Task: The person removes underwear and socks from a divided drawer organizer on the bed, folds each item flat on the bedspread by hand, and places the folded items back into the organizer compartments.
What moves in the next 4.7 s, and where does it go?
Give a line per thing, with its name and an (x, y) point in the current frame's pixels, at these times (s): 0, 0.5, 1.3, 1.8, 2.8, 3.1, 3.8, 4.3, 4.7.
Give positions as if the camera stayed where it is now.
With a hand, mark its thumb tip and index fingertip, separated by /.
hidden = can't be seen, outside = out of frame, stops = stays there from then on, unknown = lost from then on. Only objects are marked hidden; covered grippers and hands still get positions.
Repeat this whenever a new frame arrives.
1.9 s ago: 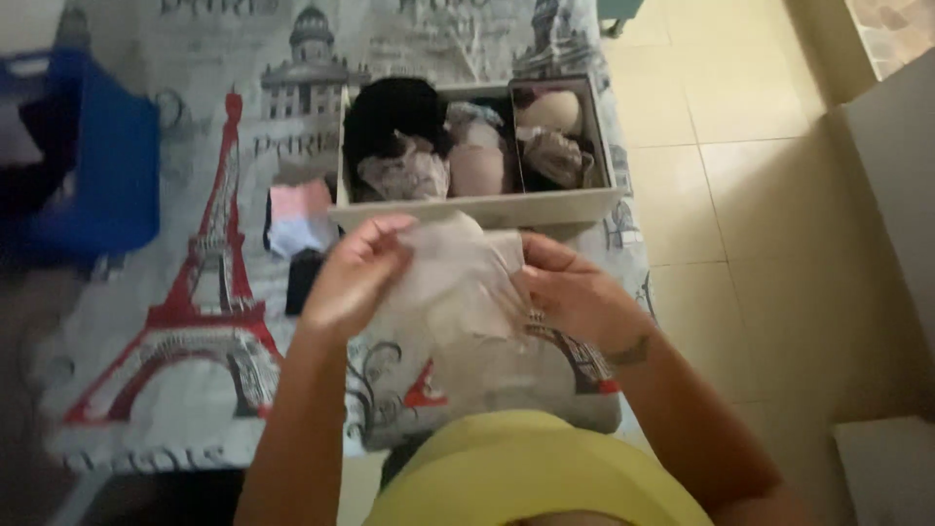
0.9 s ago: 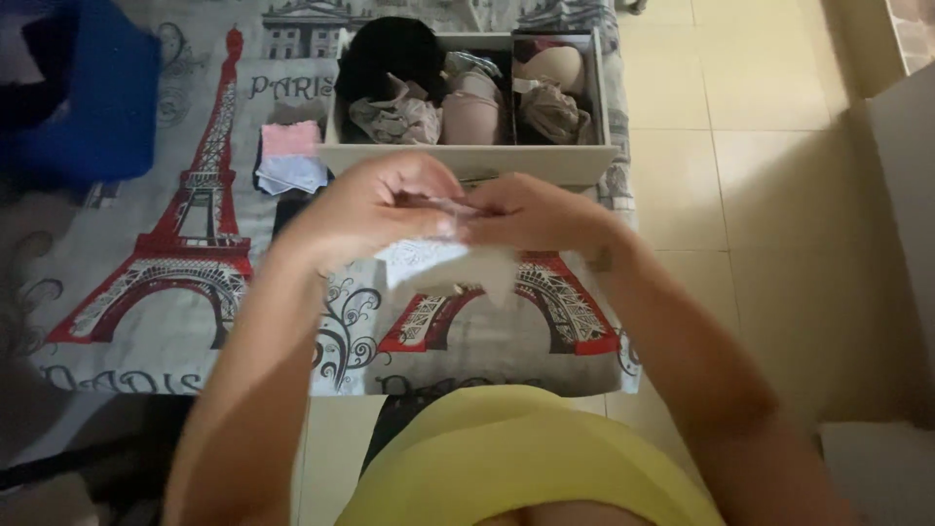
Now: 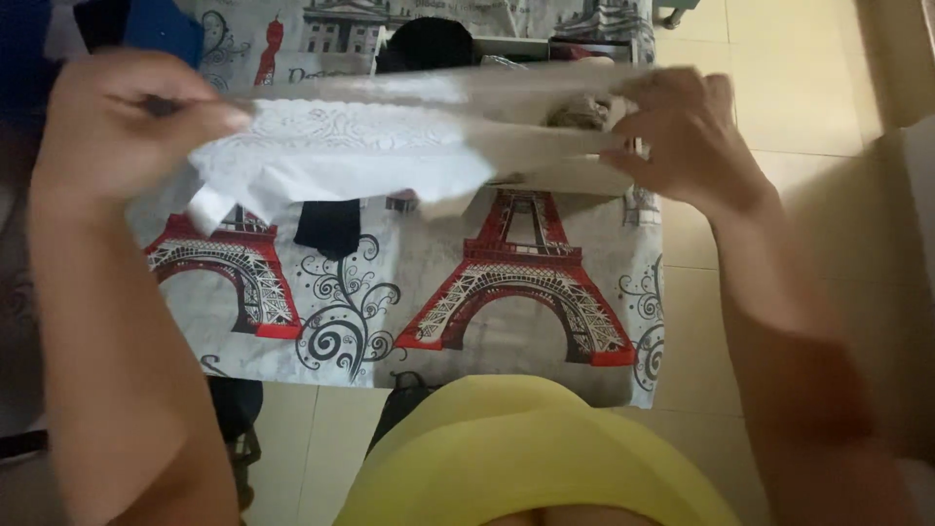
white lace-trimmed underwear: (416, 143) (407, 135) (468, 220) (457, 263) (431, 223) (444, 148) (486, 150) (491, 121) (533, 158)
left hand: (240, 122)/(218, 118) (178, 91)/(190, 90) (333, 200)/(340, 201) (448, 221)/(473, 217) (313, 168)/(318, 169) (341, 182)/(337, 148) (358, 162)/(340, 157) (308, 135)/(314, 125) (365, 213)/(363, 187)
right hand: (604, 168)/(611, 146) (632, 139)/(646, 139) (596, 187)/(596, 182) (520, 204)/(515, 195) (579, 247)/(600, 248) (598, 210)/(583, 188) (638, 164)/(639, 164) (683, 105)/(683, 86) (698, 143)/(702, 117)

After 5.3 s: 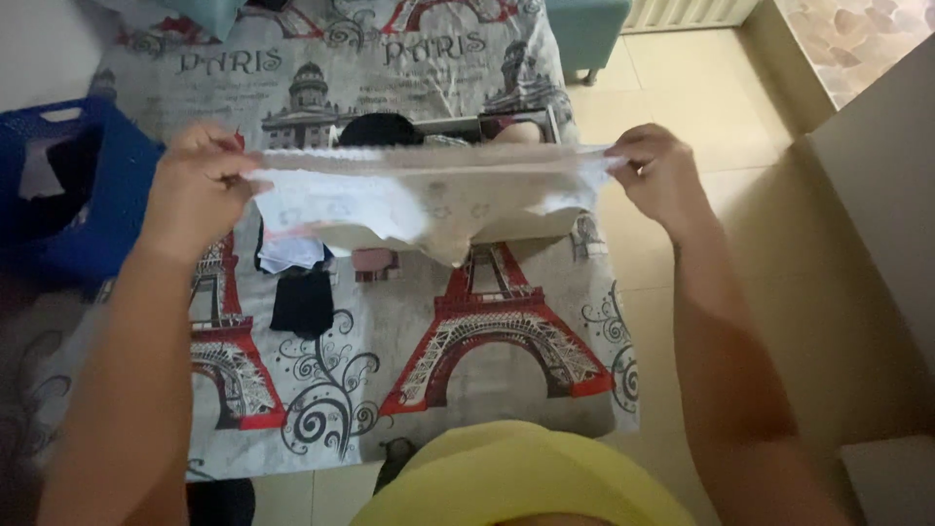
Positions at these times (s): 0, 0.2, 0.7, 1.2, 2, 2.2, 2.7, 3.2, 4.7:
white lace-trimmed underwear: (435, 196) (436, 191) (422, 264) (462, 330) (484, 316) (488, 307) (472, 329) (473, 328) (493, 306)
left hand: (264, 185)/(256, 164) (262, 180)/(248, 159) (246, 289)/(217, 289) (368, 330)/(366, 310) (455, 318)/(438, 293) (495, 324)/(495, 307) (561, 349)/(568, 318) (446, 352)/(434, 323) (430, 338)/(435, 317)
right hand: (612, 169)/(605, 155) (605, 161)/(605, 151) (615, 257)/(631, 264) (561, 289)/(560, 286) (520, 302)/(530, 275) (557, 288)/(550, 273) (562, 277)/(555, 268) (526, 310)/(522, 289) (460, 349)/(463, 319)

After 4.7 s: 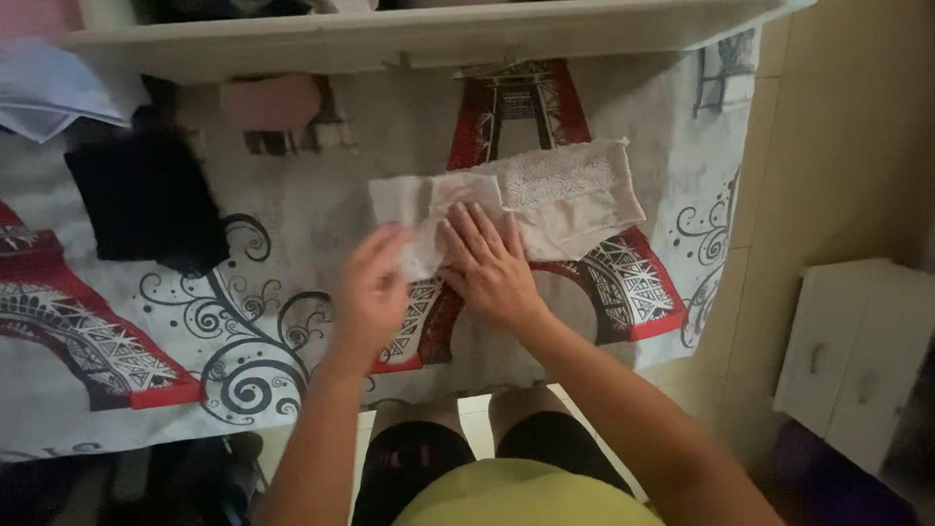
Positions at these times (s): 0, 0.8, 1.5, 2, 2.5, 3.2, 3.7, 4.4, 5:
white lace-trimmed underwear: (504, 205) (517, 197) (450, 193) (438, 221) (455, 230) (134, 195) outside outside outside
left hand: (396, 269)/(402, 231) (504, 239)/(497, 194) (413, 226)/(410, 219) (408, 227)/(384, 210) (412, 235)/(400, 219) (87, 244)/(60, 193) outside outside (302, 218)/(323, 242)
right hand: (445, 271)/(448, 221) (591, 201)/(638, 174) (456, 251)/(447, 214) (433, 205)/(419, 171) (401, 193)/(399, 169) (209, 190)/(229, 118) (36, 65)/outside outside (355, 176)/(345, 149)

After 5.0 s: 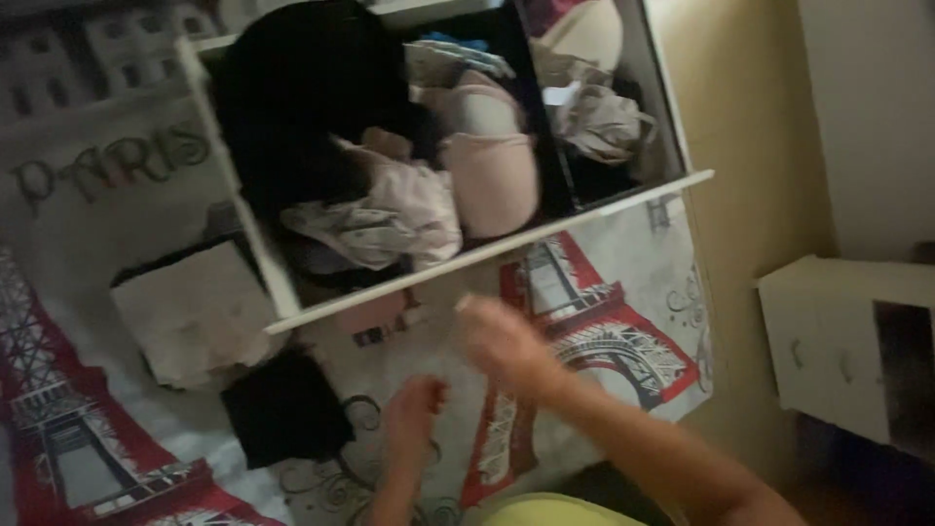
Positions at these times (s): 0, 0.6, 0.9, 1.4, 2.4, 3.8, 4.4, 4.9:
beige underwear: (599, 120) (628, 159) (578, 400) (558, 502) outside outside outside outside
left hand: (417, 383)/(433, 397) (466, 352)/(479, 363) (540, 373)/(536, 353) (455, 501)/(483, 490) outside outside outside outside
right hand: (474, 349)/(467, 334) (631, 210)/(629, 215) (601, 510)/(600, 505) (638, 453)/(658, 451) outside (750, 523)/(806, 449) (708, 426)/(717, 417) (785, 415)/(766, 403)

